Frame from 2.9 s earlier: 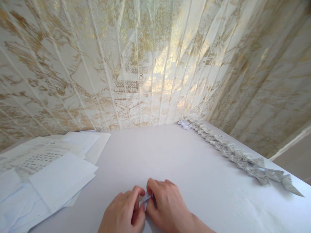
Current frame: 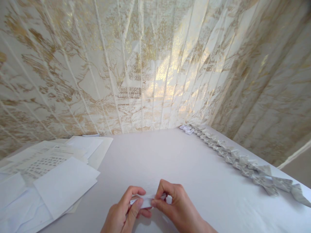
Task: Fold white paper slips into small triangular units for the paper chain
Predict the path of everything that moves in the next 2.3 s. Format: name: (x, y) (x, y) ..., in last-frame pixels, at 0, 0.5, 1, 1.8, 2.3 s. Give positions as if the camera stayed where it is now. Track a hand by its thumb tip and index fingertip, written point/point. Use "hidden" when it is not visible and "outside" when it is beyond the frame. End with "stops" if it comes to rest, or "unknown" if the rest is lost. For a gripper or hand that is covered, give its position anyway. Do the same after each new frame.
right hand: (152, 203)/(160, 206) (158, 200)/(152, 209) (159, 200)/(149, 211) (158, 199)/(150, 217) (153, 204)/(144, 209)

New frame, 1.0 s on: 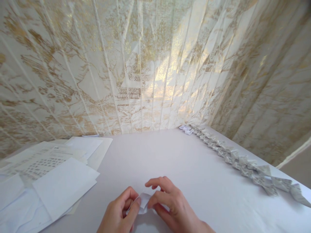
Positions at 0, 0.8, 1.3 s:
right hand: (158, 201)/(149, 212) (157, 200)/(149, 217) (152, 205)/(144, 209)

